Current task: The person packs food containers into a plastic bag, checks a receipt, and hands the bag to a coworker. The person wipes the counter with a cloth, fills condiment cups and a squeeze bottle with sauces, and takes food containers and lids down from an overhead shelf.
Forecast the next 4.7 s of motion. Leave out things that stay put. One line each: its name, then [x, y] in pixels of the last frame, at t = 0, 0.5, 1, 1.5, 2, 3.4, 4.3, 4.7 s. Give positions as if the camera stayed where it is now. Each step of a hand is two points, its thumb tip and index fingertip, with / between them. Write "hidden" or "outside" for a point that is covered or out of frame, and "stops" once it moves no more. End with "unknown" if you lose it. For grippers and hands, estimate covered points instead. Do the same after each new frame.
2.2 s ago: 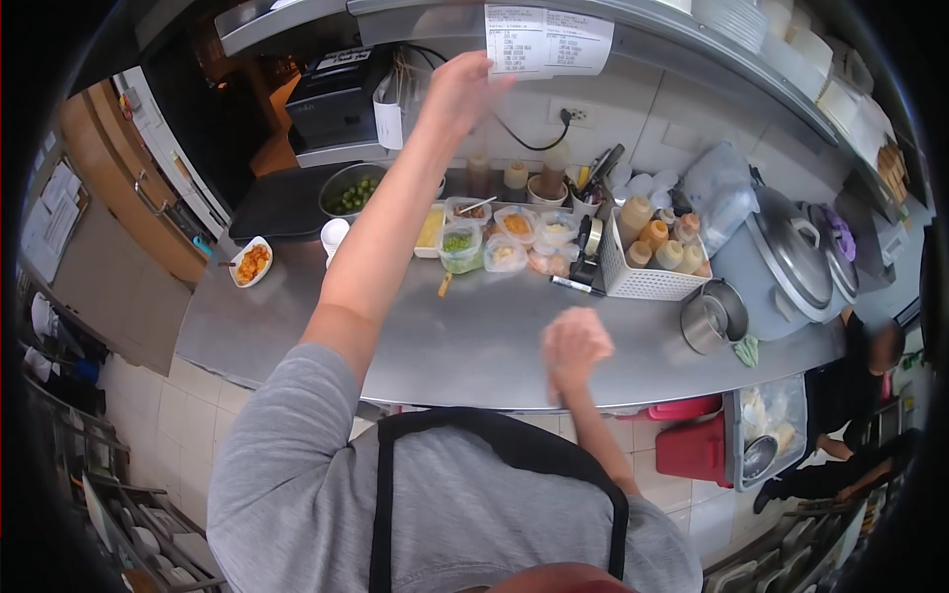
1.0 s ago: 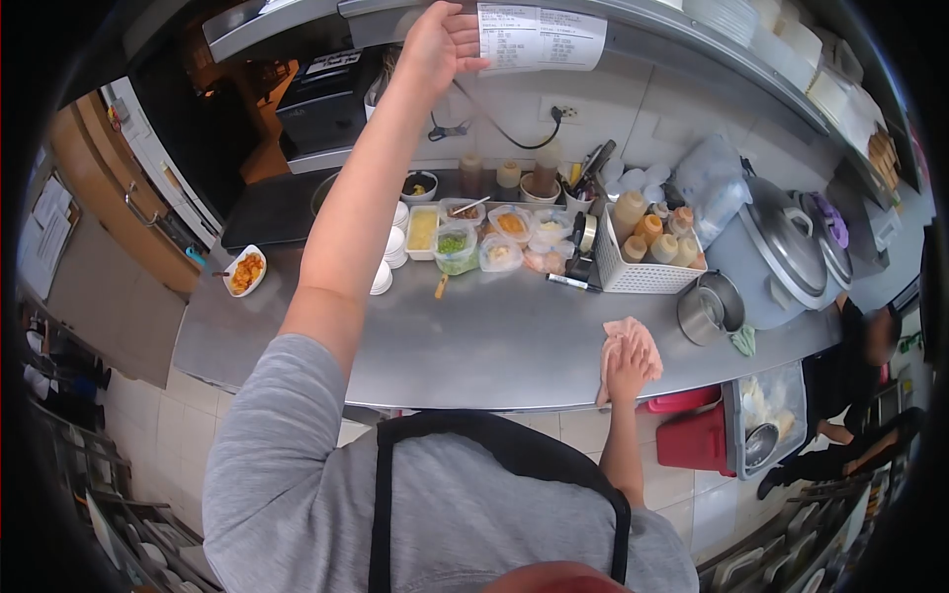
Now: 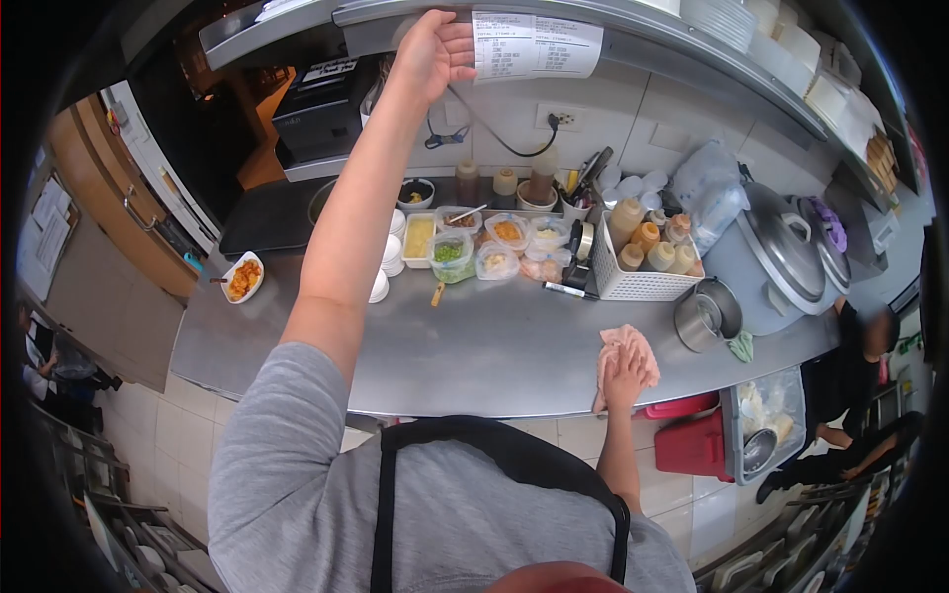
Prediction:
pink cloth: hidden hidden [627, 356] hidden hidden [627, 357] [627, 356] [605, 342]
white paper receipt: [503, 46] [504, 46] [503, 47] [503, 46] [504, 46] [504, 47] outside outside
left hand: [446, 14]/[479, 28] [447, 14]/[480, 28] [447, 15]/[479, 27] [448, 14]/[478, 27] [449, 14]/[477, 26] [479, 20]/[480, 35] outside outside

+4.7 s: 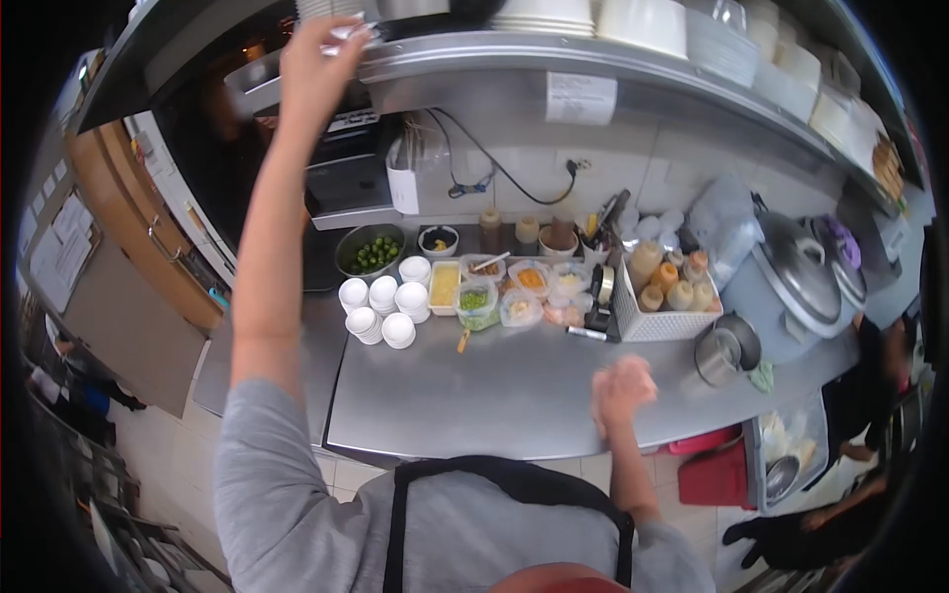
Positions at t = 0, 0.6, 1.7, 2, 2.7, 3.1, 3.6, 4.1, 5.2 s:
pink cloth: [627, 384] [621, 394] [486, 406] [500, 397] [544, 360] [548, 365] [546, 375] stops
white paper receipt: [580, 98] [587, 106] [420, 108] stops
dark sauce squeeze bottle: hidden hidden hidden hidden hidden hidden [674, 257] [675, 252] [633, 302]
small brown scrap: hidden hidden [319, 370] [319, 370] [384, 361] hidden hidden hidden hidden
left hand: [369, 35]/[358, 21] [565, 91]/[566, 79] [280, 209]/[283, 205] [269, 336]/[270, 334] [395, 370]/[395, 361] [382, 324]/[371, 317] [380, 322]/[371, 319] [384, 325]/[376, 328] [386, 335]/[382, 338]
right hand: [602, 380]/[618, 361] [614, 386]/[616, 366] [480, 417]/[472, 397] [491, 382]/[485, 373] [519, 377]/[525, 357] [522, 378]/[529, 360] [569, 351]/[574, 334] [670, 259]/[682, 250] [621, 295]/[653, 269]

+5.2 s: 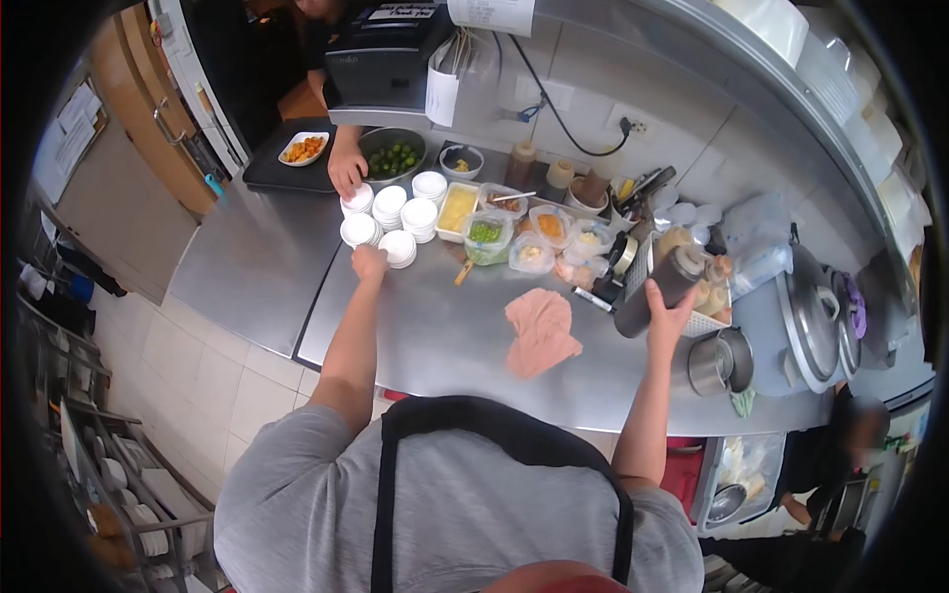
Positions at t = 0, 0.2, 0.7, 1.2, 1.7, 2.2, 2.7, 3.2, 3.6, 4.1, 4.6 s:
small white condiment cup: [357, 230] [359, 229] [470, 274] [484, 276] [340, 225] [310, 251] [318, 236] stops
small white condiment cup: hidden hidden [359, 230] [359, 230] [359, 230] [359, 230] [361, 229] [389, 218] [491, 238] [505, 250] [532, 255]
dark sauce squeeze bottle: [660, 291] [616, 293] [560, 283] [573, 284] [715, 207] hidden hidden hidden hidden hidden [704, 270]
red sauce squeeze bottle with orange top: [688, 269] [688, 269] [688, 269] [688, 269] [688, 269] [688, 269] [691, 269] [737, 227] [571, 237] [596, 255] [603, 270]
left hand: [382, 251]/[378, 252] [381, 249]/[375, 245] [452, 267]/[459, 262] [465, 267]/[472, 264] [331, 230]/[336, 229] [300, 252]/[299, 255] [352, 227]/[347, 230] [375, 218]/[380, 211] [470, 231]/[476, 230] [486, 240]/[492, 240] [511, 245]/[520, 245]
right hand: [650, 279]/[688, 263] [597, 292]/[638, 255] [548, 288]/[523, 256] [560, 292]/[538, 255] [698, 213]/[731, 193] [698, 242]/[717, 244] [685, 272]/[690, 252] [731, 218]/[760, 208] [578, 258]/[582, 209] [581, 262]/[562, 226] [596, 287]/[606, 244]

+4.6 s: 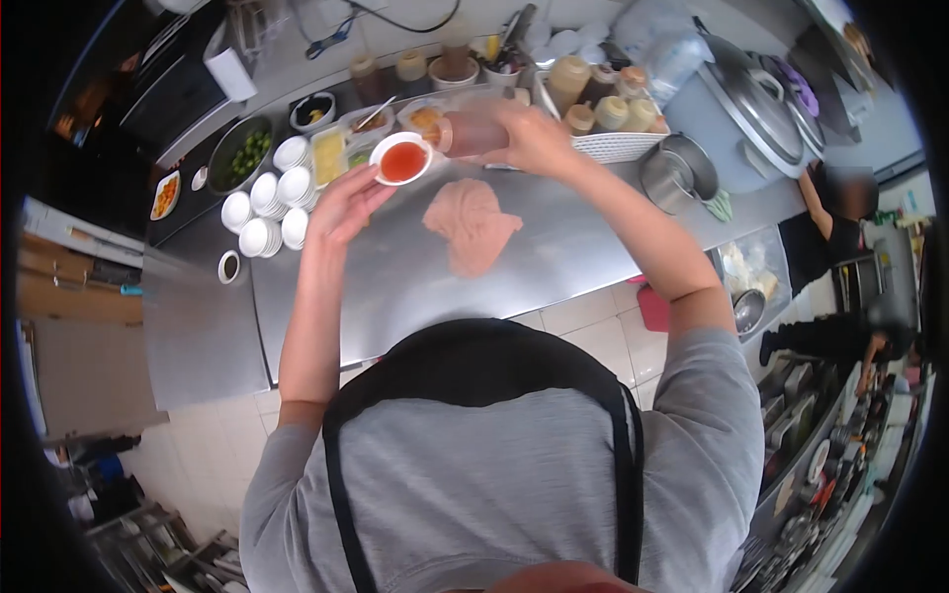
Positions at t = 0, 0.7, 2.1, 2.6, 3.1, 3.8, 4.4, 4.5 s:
pink cloth: [472, 225] [472, 225] [581, 224] [358, 218] [304, 309] [689, 276] [553, 251] [553, 251]
small white condiment cup: [400, 159] [210, 296] [230, 297] stops
red sauce squeeze bottle with orange top: [477, 132] [613, 64] [584, 92] [584, 92] [584, 92] hidden hidden hidden
wooden clothespin: hidden hidden [357, 242] [283, 355] [286, 313] [444, 329] [489, 323] [488, 328]
left hand: [372, 161]/[385, 156] [204, 309]/[207, 305] [345, 246]/[344, 241] [283, 359]/[274, 353] [284, 326]/[275, 313] [452, 341]/[445, 329] [486, 318]/[499, 308] [492, 330]/[500, 322]
right hand: [486, 153]/[472, 104] [588, 68]/[620, 55] [559, 217]/[581, 197] [337, 230]/[326, 207] [299, 326]/[290, 309] [691, 267]/[699, 263] [534, 307]/[527, 287] [514, 335]/[507, 320]

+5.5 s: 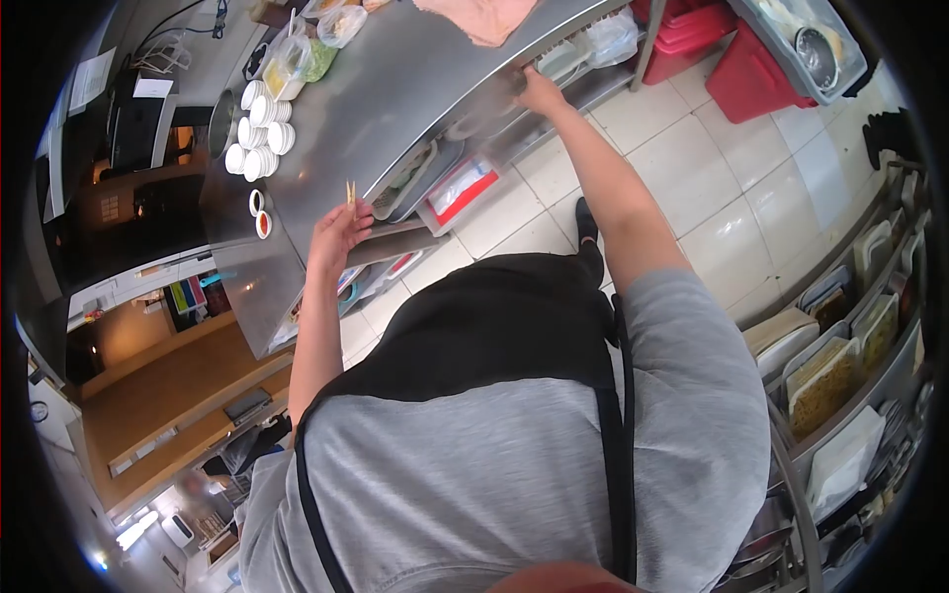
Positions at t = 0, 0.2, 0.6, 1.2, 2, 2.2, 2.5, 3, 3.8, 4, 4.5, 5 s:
pink cloth: [483, 15] [483, 15] [483, 15] [483, 15] [483, 15] [483, 15] [483, 15] [483, 15] [483, 15] [483, 15] [473, 1] [386, 91]
wooden clothespin: [351, 194] [341, 216] [352, 216] [395, 177] [443, 227] [448, 204] [452, 162] hidden hidden hidden hidden hidden
left hand: [350, 198]/[362, 197] [342, 220]/[355, 218] [353, 221]/[364, 216] [385, 187]/[393, 180] [430, 227]/[436, 227] [413, 252]/[410, 246] [375, 299]/[372, 290] [373, 298]/[372, 290] [368, 322]/[368, 315] [369, 319]/[370, 312] [380, 293]/[380, 290] [406, 96]/[416, 86]
right hand: [507, 96]/[519, 66] [508, 110]/[518, 76] [515, 99]/[523, 74] [527, 64]/[526, 64] [453, 223]/[449, 218] [465, 198]/[463, 198] [463, 161]/[461, 154] [457, 181]/[452, 151] [451, 145]/[451, 144] [446, 138]/[444, 134] [494, 32]/[496, 26] [375, 101]/[350, 88]

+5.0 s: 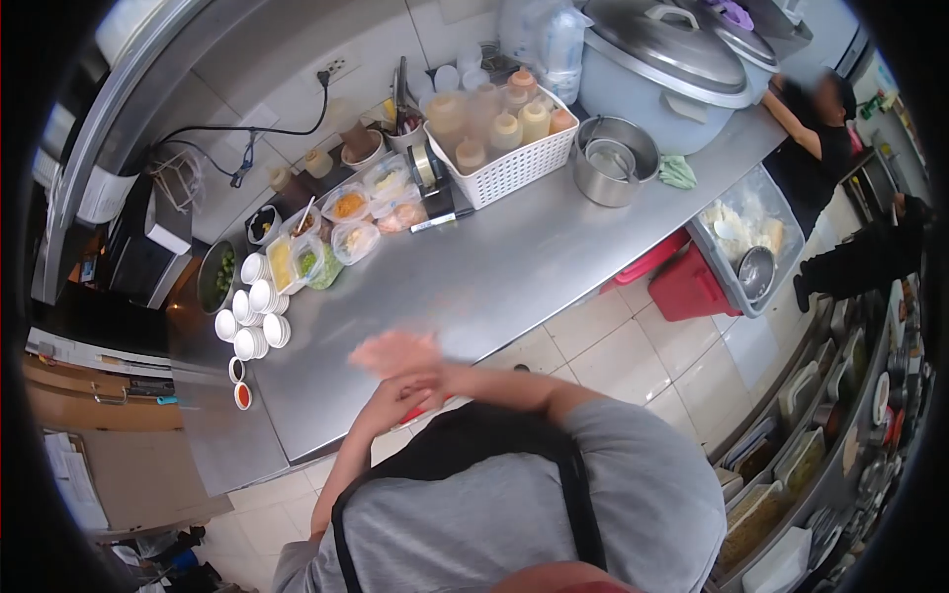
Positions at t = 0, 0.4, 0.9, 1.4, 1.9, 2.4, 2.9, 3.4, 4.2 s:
pink cloth: [397, 353] [550, 221] [555, 203] [583, 247] [547, 204] [553, 209] stops
yellow-orange sauce squeeze bottle: [535, 119] [535, 119] [535, 119] [536, 116] [447, 80] [406, 260] [370, 353] [376, 306] [477, 312]
translucent squeeze bottle cap: [537, 108] [537, 108] [537, 108] [496, 78] [413, 30] [406, 234] [348, 320] [363, 272] [510, 322]
left hand: [427, 389]/[433, 375] [422, 318]/[427, 306] [513, 131]/[500, 120] [550, 129]/[520, 111] [442, 43]/[421, 34] [444, 259]/[404, 234] [380, 347]/[372, 305] [387, 308]/[366, 272] [569, 314]/[572, 265]
right hand: [392, 370]/[371, 351] [542, 200]/[540, 181] [550, 204]/[559, 170] [597, 253]/[584, 238] [546, 206]/[540, 186] [396, 250]/[408, 227] [352, 327]/[352, 306] [376, 290]/[363, 259] [601, 377]/[600, 361]

